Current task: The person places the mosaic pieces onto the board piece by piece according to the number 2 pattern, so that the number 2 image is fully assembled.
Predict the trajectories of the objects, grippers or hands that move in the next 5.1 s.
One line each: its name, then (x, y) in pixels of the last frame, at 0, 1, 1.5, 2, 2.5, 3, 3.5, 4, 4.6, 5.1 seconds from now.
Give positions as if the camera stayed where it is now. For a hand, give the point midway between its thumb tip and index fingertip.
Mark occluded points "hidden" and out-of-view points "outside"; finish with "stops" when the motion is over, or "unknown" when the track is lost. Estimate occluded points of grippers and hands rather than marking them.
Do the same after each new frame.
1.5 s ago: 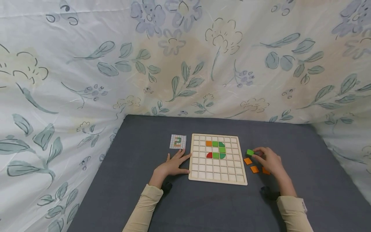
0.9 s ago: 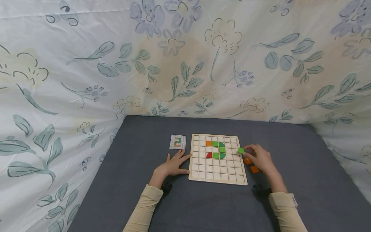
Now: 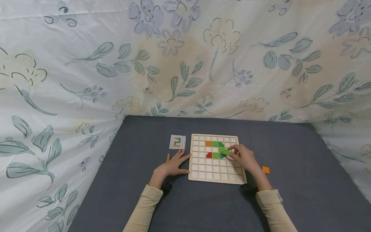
green square mosaic tile: (225, 152) (212, 159) (210, 161) stops
right hand: (230, 153) (215, 160) (212, 163) (213, 162) (216, 161) (224, 160) (233, 159) (241, 158) (249, 160) (250, 161)

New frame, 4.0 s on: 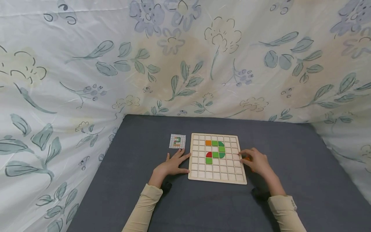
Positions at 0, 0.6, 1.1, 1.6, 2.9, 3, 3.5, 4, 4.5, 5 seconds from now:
orange square mosaic tile: (247, 159) (247, 159) (247, 160) (246, 159) (237, 157) (235, 158) (230, 159) (224, 160) (217, 162) (212, 165)
right hand: (241, 158) (249, 160) (250, 160) (250, 160) (240, 159) (238, 159) (233, 161) (227, 162) (220, 164) (215, 167)

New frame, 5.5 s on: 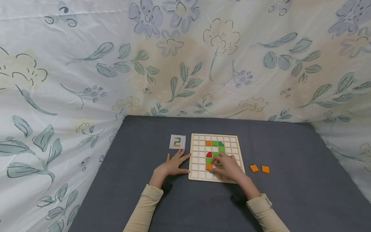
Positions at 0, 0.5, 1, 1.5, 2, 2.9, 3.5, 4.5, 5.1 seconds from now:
orange square mosaic tile: (254, 168) (254, 168) (254, 168) (254, 168) (254, 168) (254, 168) (254, 168) (251, 167) (244, 164)
right hand: (212, 169) (212, 170) (215, 169) (224, 166) (234, 165) (248, 166) (253, 169) (255, 169) (247, 165)

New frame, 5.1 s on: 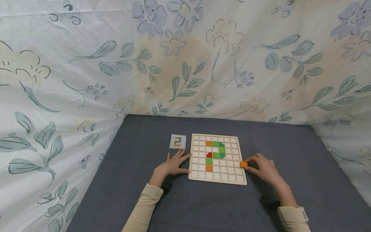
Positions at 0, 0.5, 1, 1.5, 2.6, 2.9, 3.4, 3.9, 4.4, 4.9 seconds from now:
orange square mosaic tile: (244, 164) (234, 164) (226, 165) (219, 166) (216, 169) stops
right hand: (247, 166) (237, 167) (229, 168) (222, 168) (219, 171) (221, 169) (229, 167) (236, 166) (243, 165) (250, 166)

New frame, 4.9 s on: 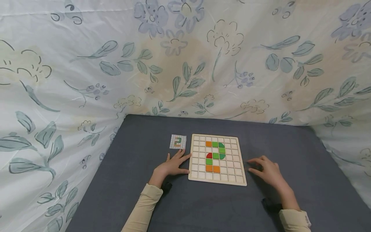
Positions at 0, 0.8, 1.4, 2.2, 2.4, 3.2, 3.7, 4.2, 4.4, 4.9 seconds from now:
orange square mosaic tile: (265, 171) (265, 171) (266, 171) (260, 168) (257, 167) (244, 165) (237, 165) (230, 167) (227, 168) (224, 169)
right hand: (251, 166) (265, 170) (270, 175) (264, 171) (261, 169) (247, 167) (239, 167) (232, 169) (229, 170) (227, 171)

